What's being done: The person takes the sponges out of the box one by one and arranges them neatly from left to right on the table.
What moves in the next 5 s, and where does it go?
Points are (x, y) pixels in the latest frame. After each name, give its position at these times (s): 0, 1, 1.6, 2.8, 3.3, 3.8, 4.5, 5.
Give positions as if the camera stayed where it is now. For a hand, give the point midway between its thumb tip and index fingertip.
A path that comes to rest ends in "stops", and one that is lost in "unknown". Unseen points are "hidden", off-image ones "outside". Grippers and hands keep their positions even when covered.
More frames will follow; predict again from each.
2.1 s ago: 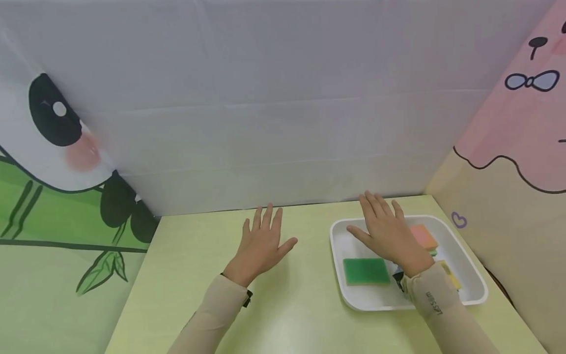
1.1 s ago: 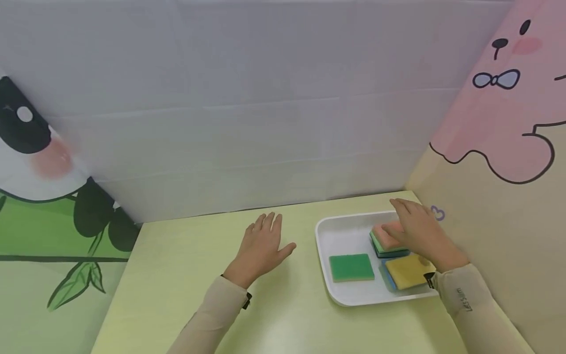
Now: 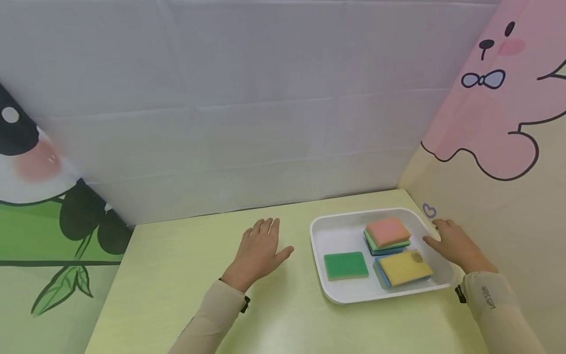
dark green and yellow sponge: (346, 265) (346, 265) (346, 265) (346, 265) (358, 265) (359, 265) (359, 257) (351, 252)
left hand: (276, 233) (284, 239) (288, 241) (331, 254) (342, 262) (338, 265) (341, 258) (334, 254)
right hand: (419, 230) (427, 249) stops

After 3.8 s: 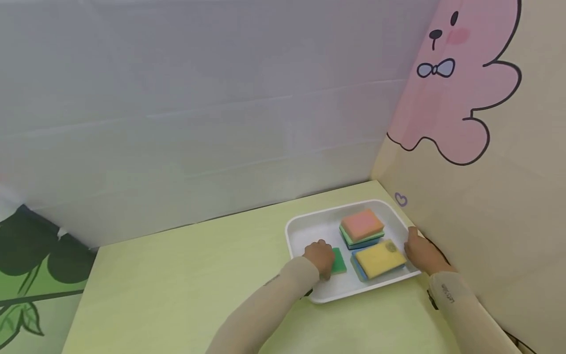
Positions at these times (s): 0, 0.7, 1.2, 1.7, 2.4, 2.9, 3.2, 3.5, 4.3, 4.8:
dark green and yellow sponge: (336, 262) (336, 254) (326, 251) (298, 243) (235, 248) (202, 260) (189, 265) (180, 268) (170, 270) (170, 270)
left hand: (316, 264) (318, 257) (310, 254) (283, 245) (227, 249) (197, 259) (184, 264) (176, 267) (164, 269) (166, 268)

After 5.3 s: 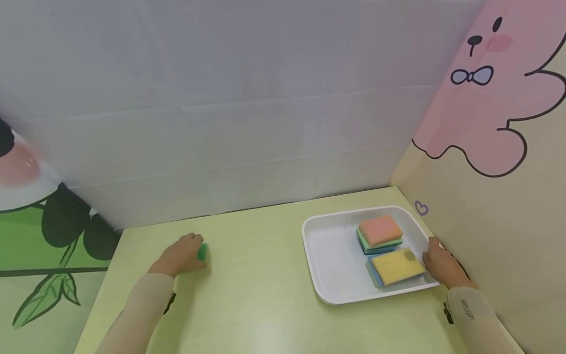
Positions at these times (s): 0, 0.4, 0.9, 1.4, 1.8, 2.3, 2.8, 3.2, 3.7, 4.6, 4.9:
yellow sponge with a dark spot: (398, 265) (398, 265) (398, 265) (398, 265) (398, 265) (398, 265) (404, 267) (408, 265) (411, 264) (374, 248) (358, 242)
left hand: (197, 253) (228, 241) (272, 240) (318, 245) (347, 249) (376, 259) (388, 268) (391, 270) (393, 268) (359, 250) (342, 244)

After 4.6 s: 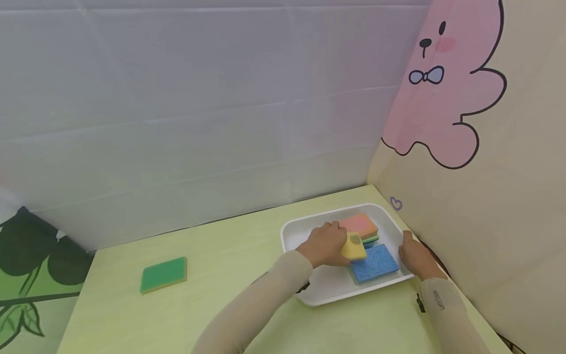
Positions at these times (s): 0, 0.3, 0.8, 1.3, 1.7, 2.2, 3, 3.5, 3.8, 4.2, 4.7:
yellow sponge with a dark spot: (352, 247) (336, 242) (304, 237) (270, 236) (249, 238) (229, 243) (220, 256) (217, 260) (216, 261) (214, 262) (211, 261)
left hand: (336, 250) (320, 245) (289, 239) (256, 237) (237, 239) (218, 244) (213, 255) (209, 259) (208, 261) stops

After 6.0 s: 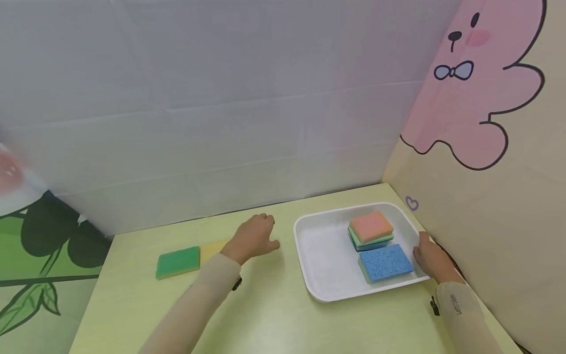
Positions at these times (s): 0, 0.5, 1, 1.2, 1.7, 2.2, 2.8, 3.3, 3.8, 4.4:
pink-orange sponge: (371, 226) (371, 226) (371, 226) (371, 226) (376, 225) (380, 225) (379, 227) (363, 226) (336, 220) (307, 217)
left hand: (265, 237) (303, 229) (331, 228) (339, 228) (356, 226) (367, 227) (367, 226) (351, 225) (318, 221) (291, 218)

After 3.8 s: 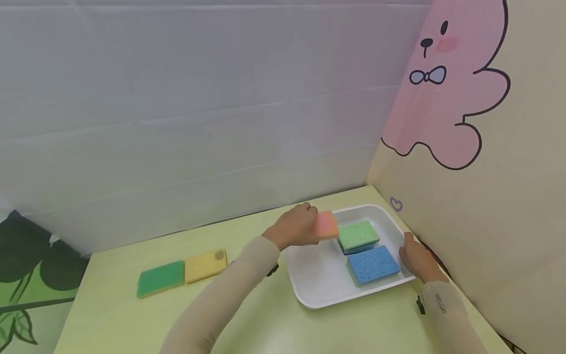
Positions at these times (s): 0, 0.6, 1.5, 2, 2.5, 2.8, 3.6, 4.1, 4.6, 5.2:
pink-orange sponge: (325, 225) (294, 225) (257, 236) (249, 243) (248, 248) (248, 248) (246, 250) (242, 246) stops
left hand: (306, 228) (279, 227) (243, 236) (237, 243) (239, 247) (239, 249) (239, 248) (250, 241) (278, 233) (314, 233)

